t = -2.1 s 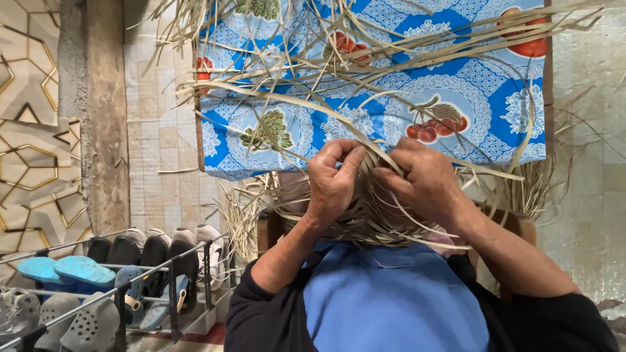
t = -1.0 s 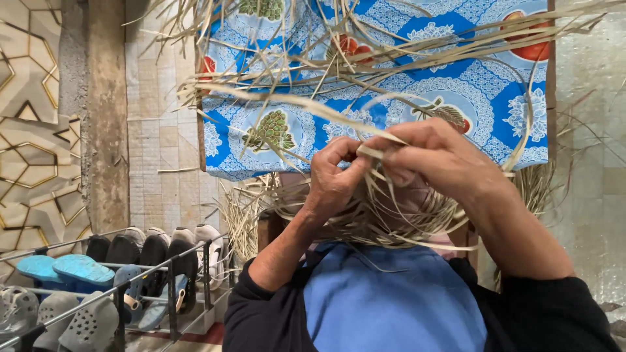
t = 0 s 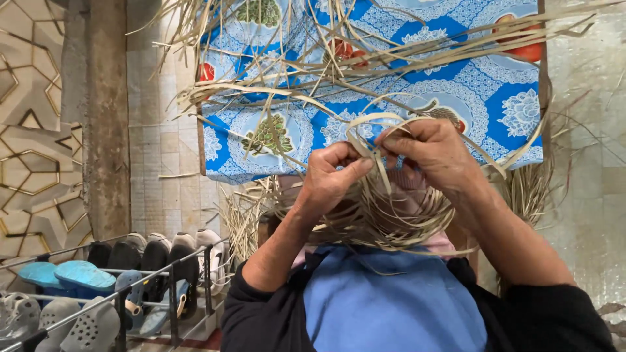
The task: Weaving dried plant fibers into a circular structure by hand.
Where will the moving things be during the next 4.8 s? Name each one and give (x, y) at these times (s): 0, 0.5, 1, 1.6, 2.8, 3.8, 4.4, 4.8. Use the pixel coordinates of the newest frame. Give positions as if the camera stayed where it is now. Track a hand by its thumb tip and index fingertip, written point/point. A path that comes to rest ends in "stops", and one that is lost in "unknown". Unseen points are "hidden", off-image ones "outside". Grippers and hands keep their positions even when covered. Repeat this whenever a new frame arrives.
left hand: (373, 162)/(366, 165) (368, 138)/(362, 134) (372, 141)/(370, 131) (374, 146)/(367, 145) (374, 147)/(378, 148) (382, 155)/(373, 147) (379, 147)/(373, 157) (376, 147)/(373, 161)
right hand: (388, 145)/(387, 147) (377, 156)/(379, 145) (379, 153)/(383, 152) (379, 145)/(384, 153) (380, 147)/(386, 152) (373, 145)/(380, 149) (378, 148)/(384, 151) (378, 148)/(384, 149)

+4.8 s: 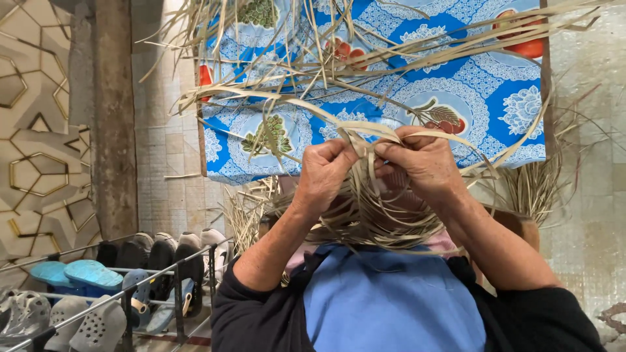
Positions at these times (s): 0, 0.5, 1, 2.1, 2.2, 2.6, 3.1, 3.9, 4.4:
woven dried fiber braid: (366, 198) (359, 200) (356, 207) (361, 200) (363, 200) (357, 198) (357, 198) (355, 192) (355, 191)
left hand: (371, 148)/(368, 162) (359, 155)/(361, 156) (361, 147)/(365, 153) (362, 145)/(361, 146) (363, 148)/(360, 151) (359, 146)/(357, 150) (355, 143)/(352, 158) (348, 151)/(351, 145) (339, 126)/(348, 122)
right hand: (374, 148)/(381, 149) (366, 169)/(375, 163) (359, 192)/(380, 191) (376, 172)/(377, 177) (379, 156)/(372, 162) (372, 170)/(362, 175) (368, 148)/(371, 145) (358, 148)/(367, 145) (360, 153)/(366, 148)

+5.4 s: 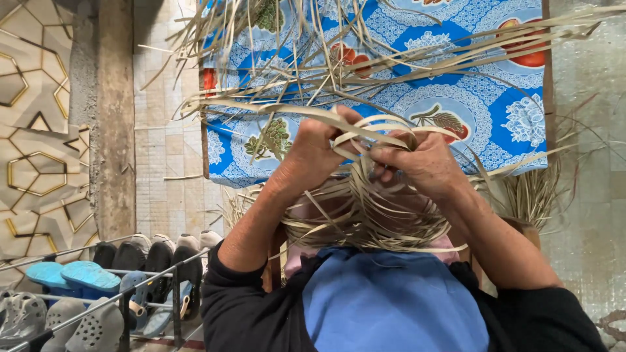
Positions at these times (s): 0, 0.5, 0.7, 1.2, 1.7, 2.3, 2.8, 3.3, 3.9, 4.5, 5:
woven dried fiber braid: (361, 198) (359, 196) (358, 197) (361, 200) (356, 200) (352, 202) (351, 209) (354, 202) (354, 202) (356, 203) (361, 206)
left hand: (367, 145)/(365, 130) (368, 148)/(358, 145) (365, 146)/(363, 144) (365, 143)/(360, 137) (363, 143)/(366, 150) (360, 146)/(360, 146) (350, 142)/(355, 149) (363, 146)/(365, 150) (368, 151)/(367, 151) (369, 150)/(364, 155) (372, 148)/(370, 146)
right hand: (369, 157)/(375, 156) (367, 147)/(375, 150) (366, 151)/(375, 156) (368, 143)/(376, 148) (365, 146)/(372, 149) (358, 163)/(365, 150) (349, 186)/(358, 182) (371, 144)/(376, 146) (382, 171)/(390, 182) (382, 151)/(369, 151) (436, 274)/(417, 251)

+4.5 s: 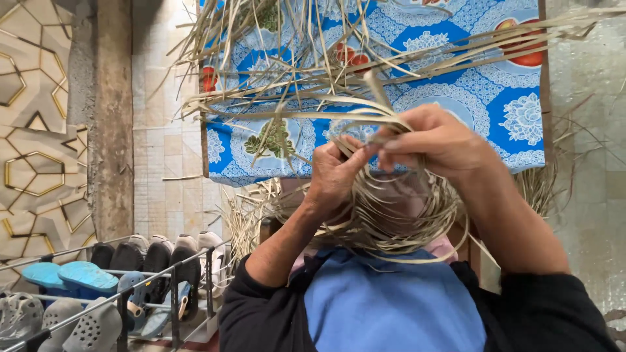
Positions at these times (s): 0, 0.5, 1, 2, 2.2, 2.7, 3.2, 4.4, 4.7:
woven dried fiber braid: (358, 199) (363, 202) (361, 195) (369, 197) (365, 197) (372, 198) (375, 194) (366, 186) (367, 184)
left hand: (370, 147)/(366, 152) (374, 145)/(371, 143) (370, 137)/(368, 139) (383, 134)/(372, 147) (379, 138)/(374, 143) (387, 142)/(383, 153) (382, 137)/(381, 131) (359, 134)/(361, 129) (378, 115)/(368, 136)
right hand: (384, 147)/(372, 147) (440, 268)/(420, 246) (486, 183)/(473, 202) (505, 327)/(445, 295) (452, 187)/(450, 166) (375, 174)/(378, 149) (388, 145)/(385, 142) (380, 143)/(382, 141) (380, 147)/(383, 142)

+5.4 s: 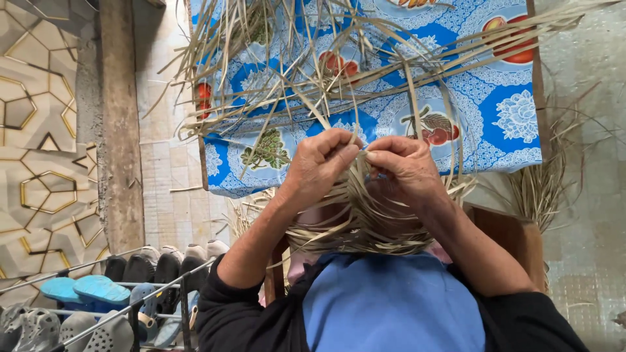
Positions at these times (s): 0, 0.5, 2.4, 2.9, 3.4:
woven dried fiber braid: (356, 196) (362, 196) (342, 215) (334, 201) (339, 192)
left hand: (360, 148)/(359, 148) (366, 152)/(361, 153) (361, 159)/(360, 160) (355, 148)/(349, 152) (347, 141)/(341, 148)
right hand: (367, 158)/(368, 153) (374, 159)/(372, 159) (345, 149)/(341, 148) (477, 89)/(480, 113) (348, 161)/(348, 158)

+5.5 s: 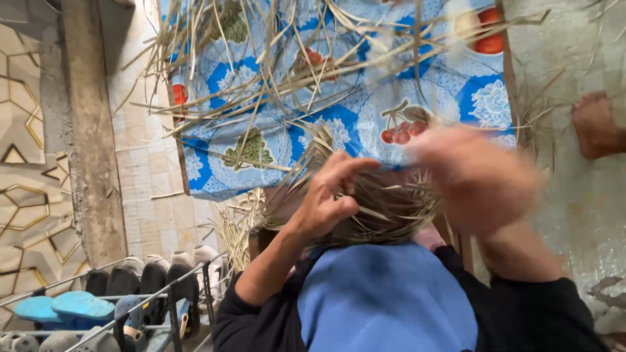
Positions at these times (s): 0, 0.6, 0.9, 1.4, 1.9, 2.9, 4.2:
woven dried fiber braid: (342, 191) (342, 191) (342, 191) (342, 191) (342, 191) (342, 191) (322, 191)
long dried fiber strip: (417, 49) (361, 139) (375, 77) (356, 99) (356, 168) (331, 124) (351, 118)
small bunch of dried fiber strips: (362, 64) (246, 87) (179, 30) (245, 78) stops
left hand: (360, 206)/(371, 161) (275, 98)/(277, 97) (198, 21)/(211, 30) (338, 182)/(345, 174) (335, 177)/(333, 178) (279, 145)/(278, 145) (316, 146)/(316, 129)
right hand: (465, 160)/(458, 145) (442, 162)/(442, 155) (535, 134)/(532, 140) (357, 190)/(346, 183) (357, 181)/(385, 184) (385, 155)/(378, 160) (330, 150)/(326, 138)

